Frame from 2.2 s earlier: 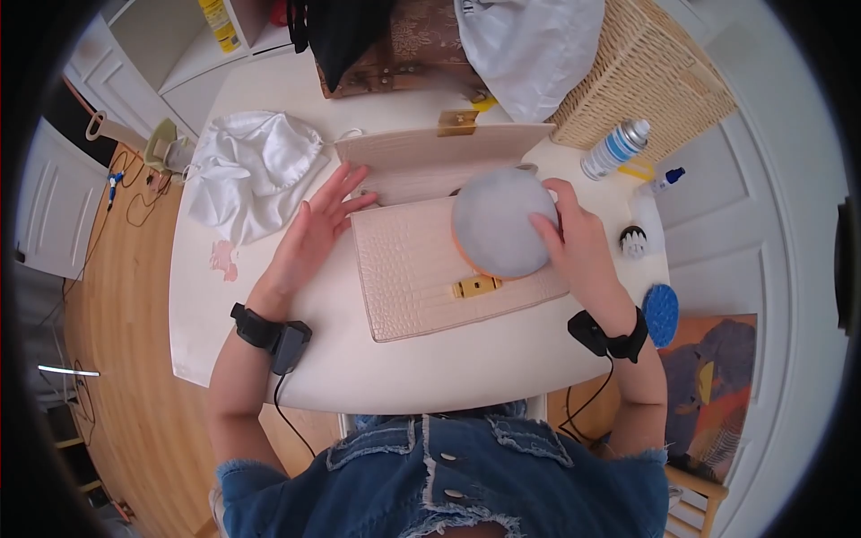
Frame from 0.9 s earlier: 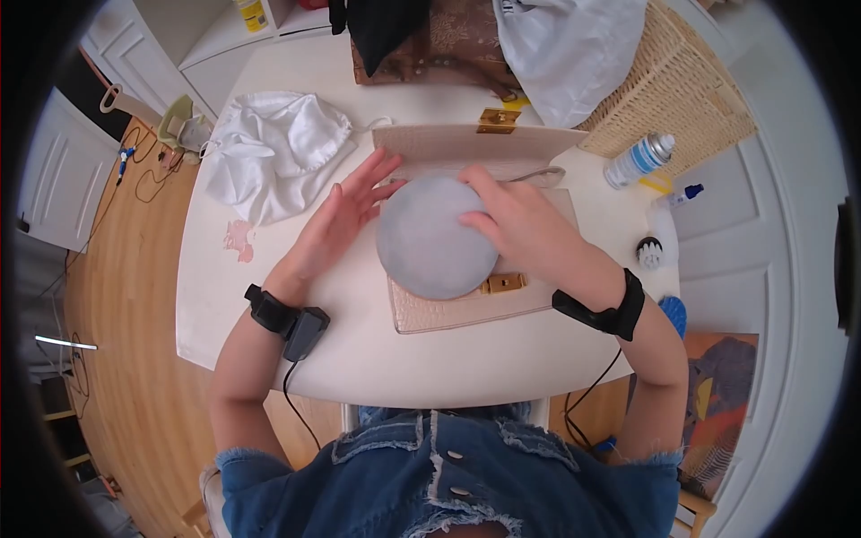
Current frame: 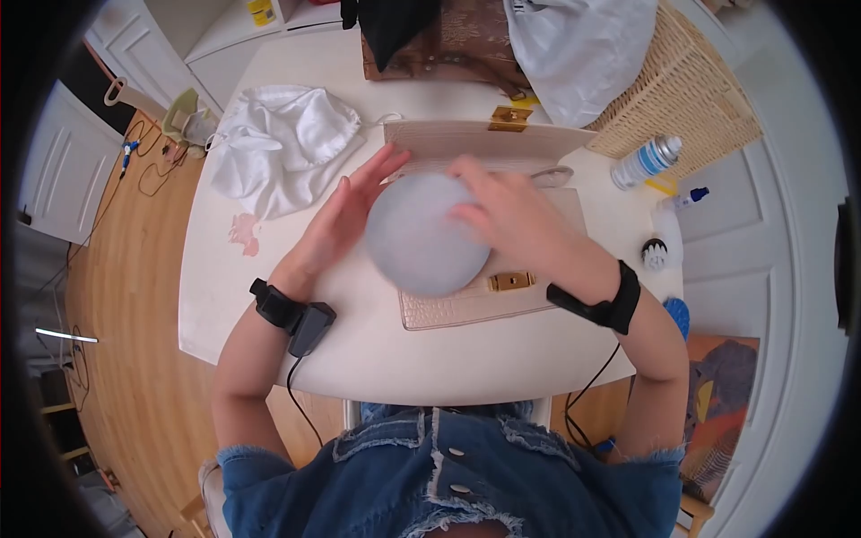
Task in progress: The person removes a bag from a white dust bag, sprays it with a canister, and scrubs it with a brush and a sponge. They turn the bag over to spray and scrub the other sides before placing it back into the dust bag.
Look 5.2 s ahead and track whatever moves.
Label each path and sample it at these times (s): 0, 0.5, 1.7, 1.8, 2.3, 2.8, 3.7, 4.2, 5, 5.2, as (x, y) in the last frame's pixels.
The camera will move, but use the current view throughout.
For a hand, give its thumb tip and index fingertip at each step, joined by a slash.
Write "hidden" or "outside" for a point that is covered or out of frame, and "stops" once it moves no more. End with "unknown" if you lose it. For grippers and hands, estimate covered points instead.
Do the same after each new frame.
pink leather clutch bag with gold clasp: (490, 237) hidden hidden (487, 234) (487, 235) (487, 235) (512, 234) (520, 243) (515, 247) (512, 241)
round gray and orange sponge: (429, 234) (535, 195) (549, 273) (539, 274) (457, 291) (428, 270) (461, 251) (421, 265) (559, 319) (505, 306)
right hand: (457, 209)/(460, 180) (568, 190)/(573, 162) (585, 265)/(588, 238) (577, 266)/(579, 239) (502, 271)/(502, 236) (470, 249)/(464, 215) (566, 220)/(558, 168) (564, 223)/(561, 180) (560, 220)/(560, 179) (562, 210)/(564, 174)

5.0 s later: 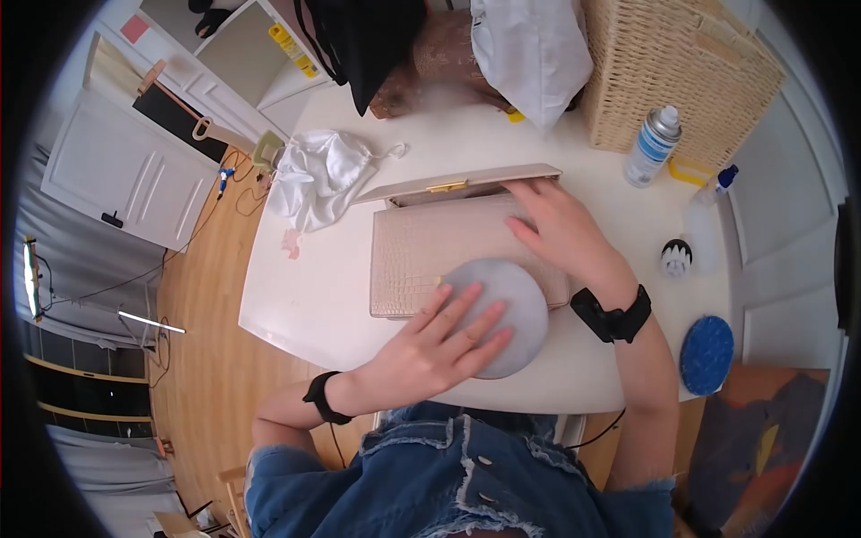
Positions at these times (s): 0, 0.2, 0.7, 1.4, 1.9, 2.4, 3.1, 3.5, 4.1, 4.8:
pink leather clutch bag with gold clasp: (464, 249) (467, 244) (462, 230) (467, 236) (471, 236) (472, 238) (469, 238) stops
round gray and orange sponge: (490, 317) (429, 297) (339, 243) (399, 150) (400, 154) (397, 152) (379, 124) (398, 141) (440, 165) (502, 131)
left hand: (461, 357)/(504, 330) (399, 331)/(435, 305) (312, 283)/(326, 238) (374, 180)/(415, 160) (388, 165)/(375, 116) (381, 157)/(373, 113) (368, 138)/(350, 97) (381, 148)/(377, 103) (424, 159)/(447, 121) (488, 131)/(515, 95)
right hand: (516, 221)/(509, 179) (521, 210)/(523, 174) (527, 157)/(532, 162) (540, 156)/(534, 170) (543, 159)/(536, 170) (543, 159)/(535, 169) (543, 156)/(533, 167) (543, 156)/(537, 174) (547, 155)/(536, 170) (558, 155)/(539, 163)

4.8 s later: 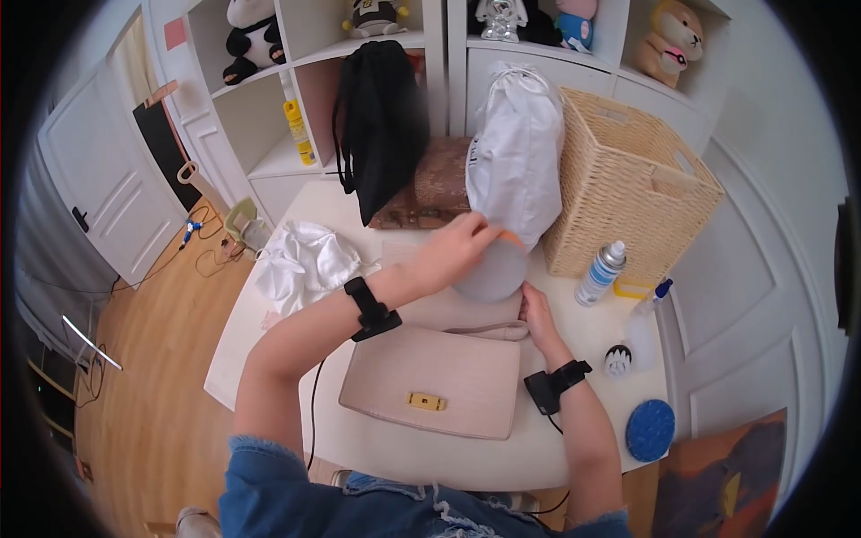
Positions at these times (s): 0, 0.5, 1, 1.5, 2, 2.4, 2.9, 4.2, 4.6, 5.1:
round gray and orange sponge: (488, 265) (501, 249) (466, 244) (427, 278) (416, 279) (500, 249) (448, 240) (453, 264) (493, 278) (479, 283)
left hand: (477, 263)/(503, 237) (487, 249)/(506, 219) (450, 243)/(466, 209) (416, 261)/(438, 233) (408, 274)/(431, 248) (486, 245)/(507, 217) (433, 238)/(443, 206) (437, 256)/(462, 233) (482, 265)/(508, 244) (468, 277)/(494, 258)

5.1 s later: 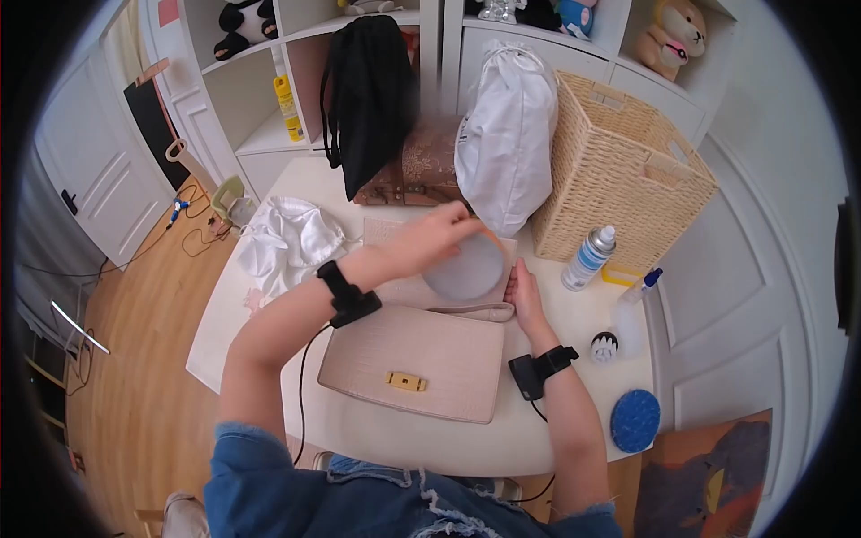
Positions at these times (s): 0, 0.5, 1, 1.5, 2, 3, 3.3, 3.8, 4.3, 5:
pink leather clutch bag with gold clasp: (424, 327) (424, 334) (391, 352) (377, 356) (403, 353) (411, 351) (413, 347) (424, 346) (431, 346) (436, 350)
round gray and orange sponge: (464, 262) (367, 190) (382, 234) (559, 291) (556, 321) (556, 328) stops
left hand: (452, 255)/(480, 236) (331, 196)/(337, 177) (321, 243)/(340, 224) (375, 335)/(386, 290) (365, 344)/(379, 290) (365, 411)/(349, 358) (371, 355)/(379, 302) (398, 368)/(408, 300) (406, 367)/(424, 311) (429, 366)/(454, 346)
right hand: (520, 258)/(495, 271) (516, 258)/(492, 265) (453, 342)/(447, 326) (564, 300)/(564, 286) (560, 322)/(578, 302) (442, 357)/(451, 317) (441, 379)/(459, 342) (444, 378)/(464, 342) (452, 380)/(464, 346) (452, 381)/(464, 352)

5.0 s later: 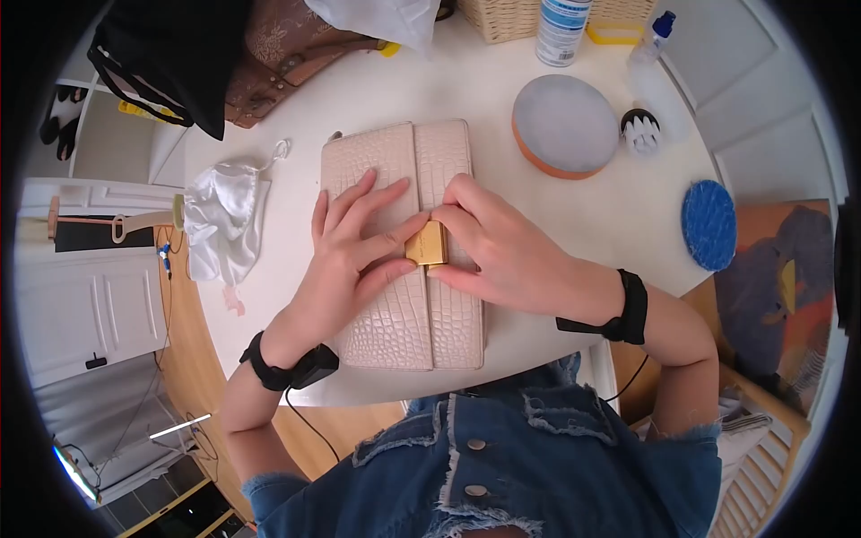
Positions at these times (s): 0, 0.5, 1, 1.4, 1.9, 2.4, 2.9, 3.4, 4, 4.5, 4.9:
pink leather clutch bag with gold clasp: (404, 245) (398, 247) (389, 251) (380, 248) (345, 181) (361, 161) (369, 164) (361, 173) hidden hidden hidden
blue and white spray can: (564, 20) (564, 20) (564, 20) (564, 20) (564, 20) (564, 20) (565, 14) (352, 236) (411, 92) (378, 141) (363, 192)
left hand: (408, 270)/(426, 226) (401, 274)/(426, 228) (337, 311)/(331, 268) (301, 288)/(333, 267) (231, 191)/(280, 157) (242, 188)/(295, 153) (249, 189)/(297, 156) (237, 192)/(284, 151) unknown
right hand: (448, 275)/(442, 229) (446, 277)/(440, 232) (476, 303)/(453, 240) (455, 330)/(428, 258) (379, 295)/(365, 226) (391, 230)/(372, 162) (528, 10)/outside (360, 264)/(275, 224) (413, 126)/(367, 37) (390, 177)/(314, 106) (387, 209)/(297, 145)

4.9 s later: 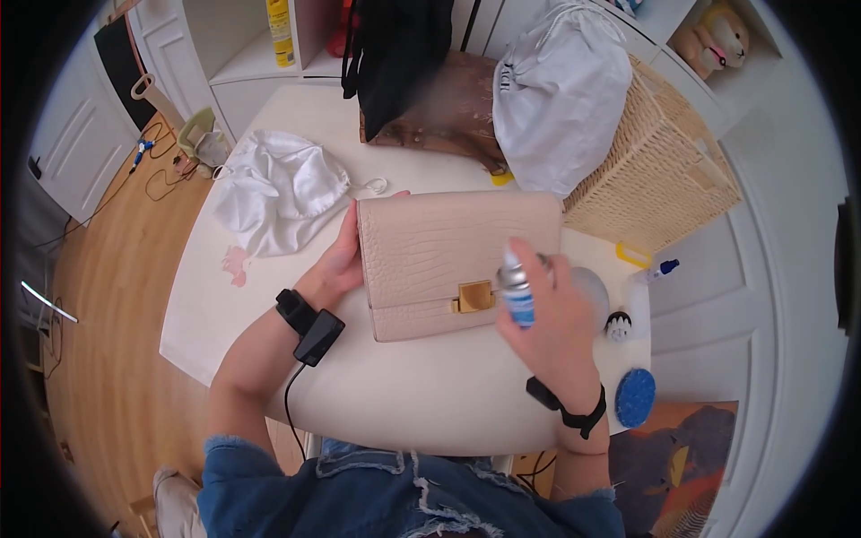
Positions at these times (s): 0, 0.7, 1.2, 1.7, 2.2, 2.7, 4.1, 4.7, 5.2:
blue and white spray can: (519, 293) (551, 298) (634, 230) (621, 241) stops
small black brush with white bristles: (618, 325) (618, 325) (618, 325) (618, 325) (618, 325) (618, 325) (638, 316) (489, 236) (436, 296)
right hand: (512, 308)/(514, 241) (537, 311)/(552, 257) (627, 217)/(662, 208) (615, 227)/(650, 225) (575, 267)/(585, 248) (544, 303)/(552, 284) (621, 329)/(645, 311) (474, 253)/(496, 236) (438, 312)/(450, 310)

